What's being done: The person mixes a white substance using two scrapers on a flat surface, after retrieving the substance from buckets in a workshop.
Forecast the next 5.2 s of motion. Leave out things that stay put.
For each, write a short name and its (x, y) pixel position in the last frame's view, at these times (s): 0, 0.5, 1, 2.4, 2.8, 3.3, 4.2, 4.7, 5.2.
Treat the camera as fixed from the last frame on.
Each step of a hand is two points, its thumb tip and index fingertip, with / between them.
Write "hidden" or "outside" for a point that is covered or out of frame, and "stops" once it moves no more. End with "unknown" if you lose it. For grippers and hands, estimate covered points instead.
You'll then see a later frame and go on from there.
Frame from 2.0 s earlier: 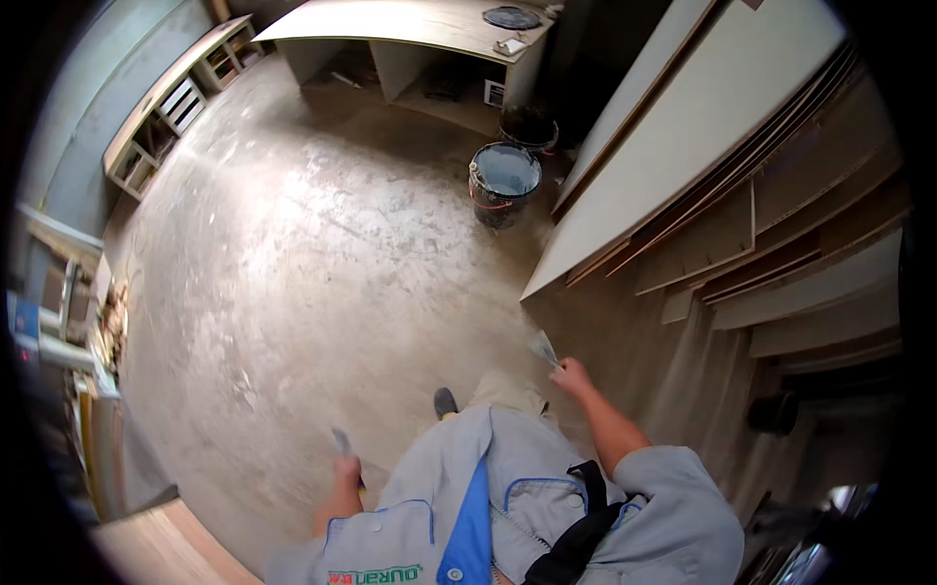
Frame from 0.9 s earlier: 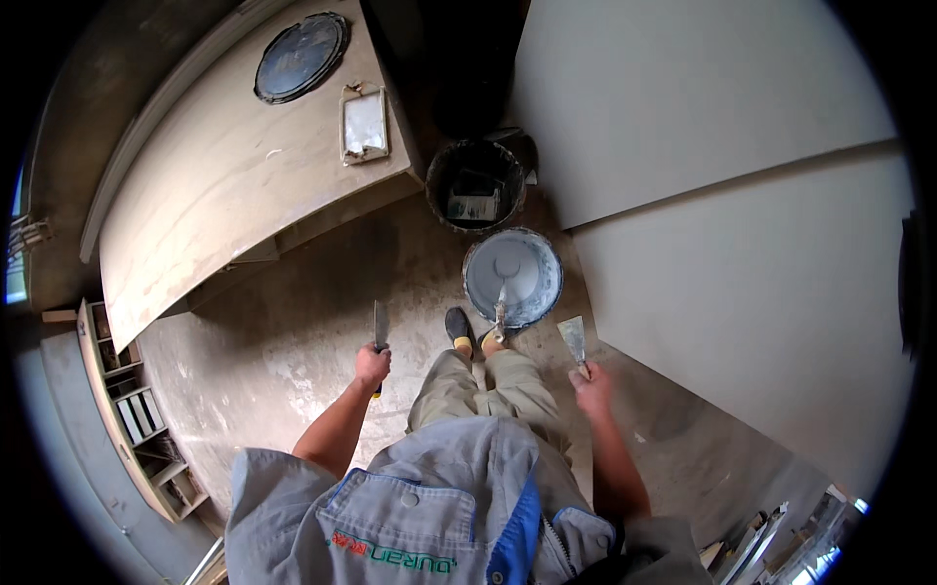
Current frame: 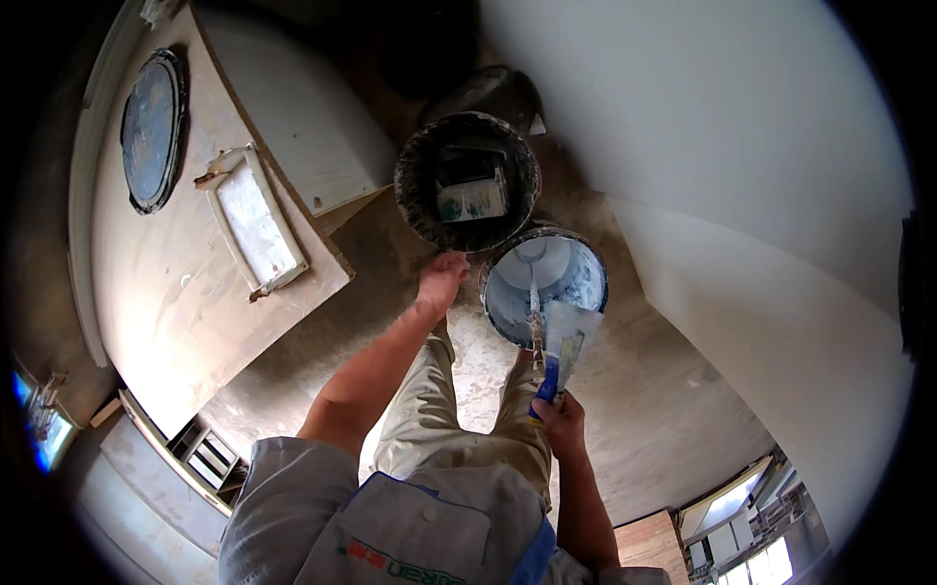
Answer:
wide scraper with blue and yellow handle: (558, 360) (480, 248) (475, 232) (505, 186) (560, 274) (582, 335) (552, 344) (546, 336) (544, 332)
narrow scraper with wooden handle: (565, 369) hidden hidden (536, 191) (590, 290) (604, 353) (566, 366) (563, 353) (560, 351)
white rectangular scoop with black handle: (471, 197) (471, 197) (471, 197) (459, 161) (460, 165) (464, 147) (468, 154) (472, 165) (475, 165)
left hand: (462, 258)/(468, 259) (443, 256)/(448, 252) (432, 263)/(434, 257) (487, 199)/(478, 197) (482, 212)/(484, 208) (503, 232)/(503, 214) (468, 202)/(458, 189) stops
right hand: (538, 399)/(538, 392) (476, 262)/(477, 269) (471, 235)/(472, 242) (517, 214)/(509, 210) (561, 314)/(556, 297) (571, 385)/(574, 372) (539, 381)/(540, 368) (535, 366)/(537, 354) (532, 364)/(534, 353)

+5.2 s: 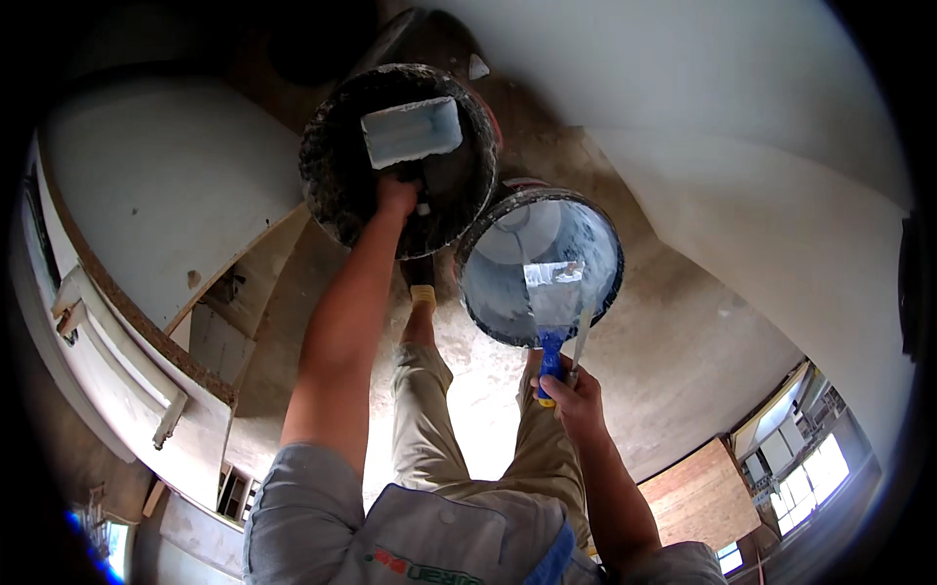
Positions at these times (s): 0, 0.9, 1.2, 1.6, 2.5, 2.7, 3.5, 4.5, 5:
wide scraper with blue and yellow handle: (552, 331) (431, 344) (411, 364) (420, 389) (445, 424) (562, 444) (815, 422) (892, 321) (904, 281)
narrow scraper with wooden handle: (578, 351) (465, 373) (439, 393) (449, 412) (472, 434) (572, 449) (804, 431) (889, 326) (903, 285)
long-handled white-coated ladle: (524, 259) (524, 259) (524, 293) (556, 329) (621, 577) outside (789, 506) (894, 376) hidden
left hand: (419, 181)/(410, 173) (471, 378)/(476, 369) (447, 399)/(449, 390) (456, 427)/(456, 410) (467, 454)/(467, 444) (561, 464)/(563, 453) (799, 437)/(800, 430) (887, 329)/(886, 329) (902, 286)/(901, 285)
right hand: (546, 378)/(546, 358) (535, 366)/(550, 357) (515, 344)/(518, 347) (551, 400)/(557, 398) outside outside (729, 552)/(732, 543) (873, 412)/(872, 406) (898, 351)/(898, 347)

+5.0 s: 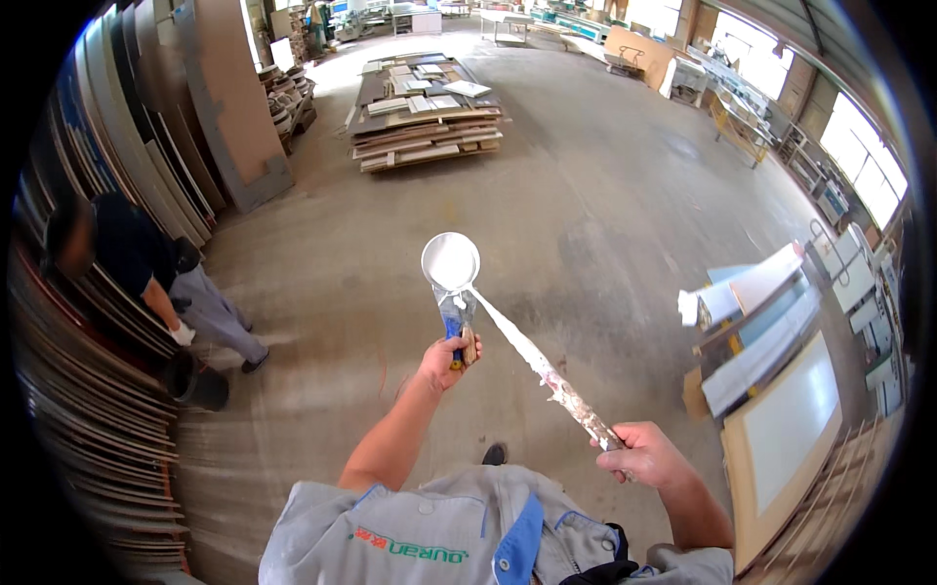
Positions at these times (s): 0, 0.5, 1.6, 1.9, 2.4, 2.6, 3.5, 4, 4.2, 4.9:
wide scraper with blue and yellow handle: (452, 322) (476, 154) (471, 75) (465, 77) stops
narrow scraper with wooden handle: (467, 325) (488, 155) (476, 75) (470, 77) stops
long-handled white-coated ladle: (524, 348) (528, 131) (498, 48) (489, 58) stops
left hand: (463, 337)/(472, 331) (488, 163)/(491, 163) (478, 77)/(479, 77) (474, 79)/(474, 79) stops
right hand: (603, 458)/(595, 446) (583, 161)/(579, 166) (518, 56)/(519, 57) (514, 64)/(513, 62) stops

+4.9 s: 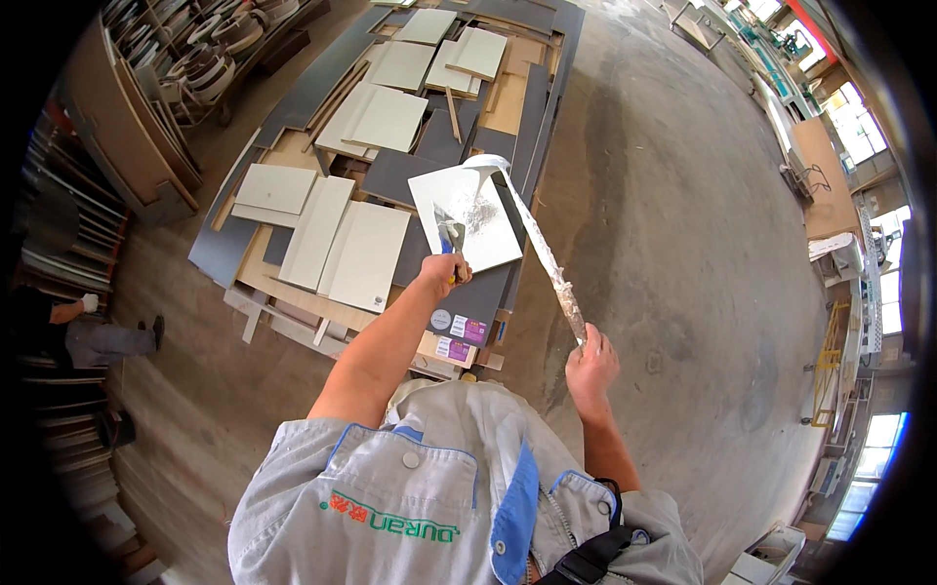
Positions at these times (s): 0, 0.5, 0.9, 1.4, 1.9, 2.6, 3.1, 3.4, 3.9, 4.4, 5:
long-handled white-coated ladle: (539, 243) (541, 237) (547, 233) (558, 227) (564, 226) (563, 229) (561, 230) (562, 227) (512, 266) (519, 256) (507, 267)
right hand: (584, 346)/(590, 324) (588, 346)/(595, 323) (593, 348)/(601, 324) (601, 348)/(611, 323) (606, 349)/(616, 324) (605, 349)/(615, 324) (602, 349)/(613, 324) (602, 350)/(614, 325) (525, 350)/(532, 350) (530, 337)/(538, 356) (521, 333)/(529, 350)

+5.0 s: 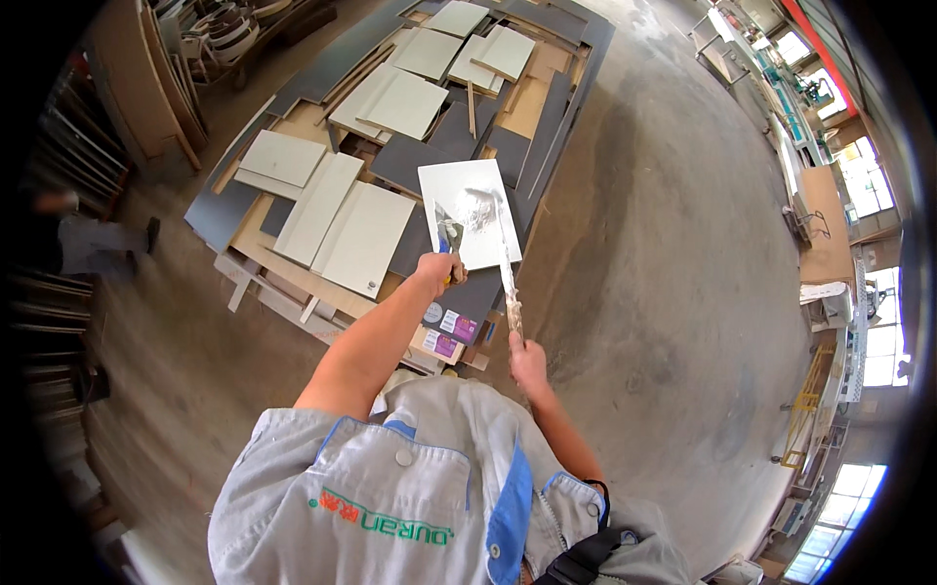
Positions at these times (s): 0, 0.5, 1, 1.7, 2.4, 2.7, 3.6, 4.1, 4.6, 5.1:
wide scraper with blue and yellow handle: (444, 241) (458, 235) (473, 232) (481, 242) (474, 243) (476, 234) (458, 221) (456, 237) (459, 255) (452, 256)
narrow scraper with wooden handle: (455, 247) (472, 239) (493, 232) (501, 239) (494, 242) (497, 234) (483, 223) (476, 240) (475, 251) (470, 255)
long-handled white-coated ladle: (507, 269) (510, 279) (516, 280) (524, 281) (531, 297) (531, 294) (529, 267) (535, 280) (545, 266) (522, 256)
left hand: (461, 265)/(458, 265) (474, 253)/(479, 255) (490, 244)/(499, 245) (497, 251)/(508, 252) (490, 253)/(501, 256) (490, 245)/(500, 245) (472, 240)/(473, 238) (468, 255)/(466, 257) (479, 265)/(476, 271) (471, 282)/(466, 287)
right hand: (512, 337)/(517, 355) (517, 341)/(505, 362) (528, 352)/(511, 373) (543, 354)/(524, 376) (552, 370)/(535, 392) (545, 368)/(529, 391) (533, 342)/(535, 363) (532, 359)/(531, 380) (547, 359)/(554, 375) (534, 335)/(537, 351)

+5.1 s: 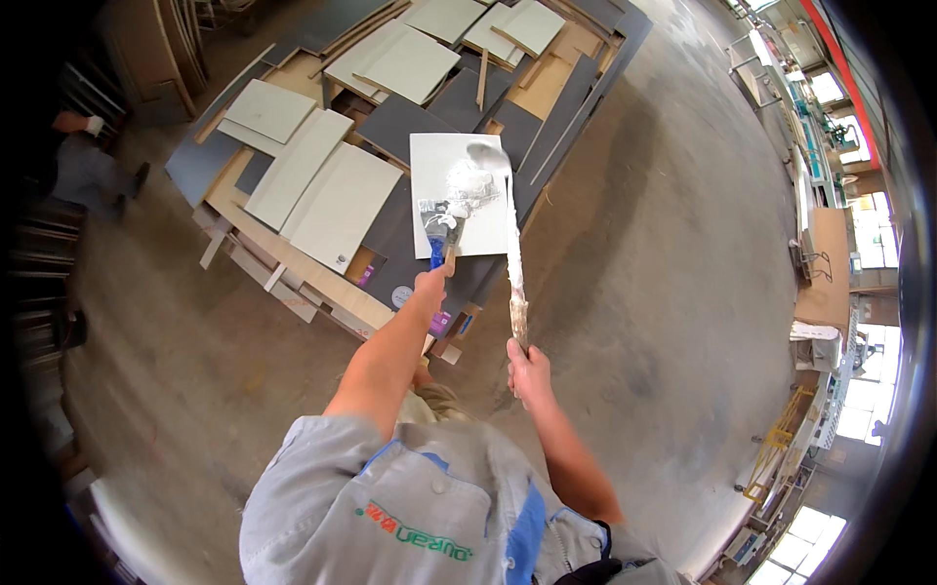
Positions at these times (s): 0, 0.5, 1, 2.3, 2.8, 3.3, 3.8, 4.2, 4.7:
narrow scraper with wooden handle: (452, 243) (454, 260) (454, 260) (488, 233) (490, 226) (490, 221) (502, 231) (496, 220) (486, 214)
long-handled white-coated ladle: (514, 252) (510, 265) (517, 285) (532, 268) (525, 279) stops
left hand: (455, 268)/(448, 272) (361, 366)/(360, 371) (400, 344)/(401, 346) (483, 256)/(489, 258) (491, 245)/(498, 248) (492, 240)/(497, 239) (490, 251)/(502, 250) (486, 245)/(495, 248) (478, 238)/(485, 231)
right hand: (512, 344)/(513, 362) (511, 342)/(513, 359) (518, 346)/(502, 367) (561, 341)/(548, 366) (551, 356)/(541, 381) (550, 363)/(541, 386) (556, 349)/(545, 373) (558, 354)/(547, 380) (558, 356)/(546, 381)

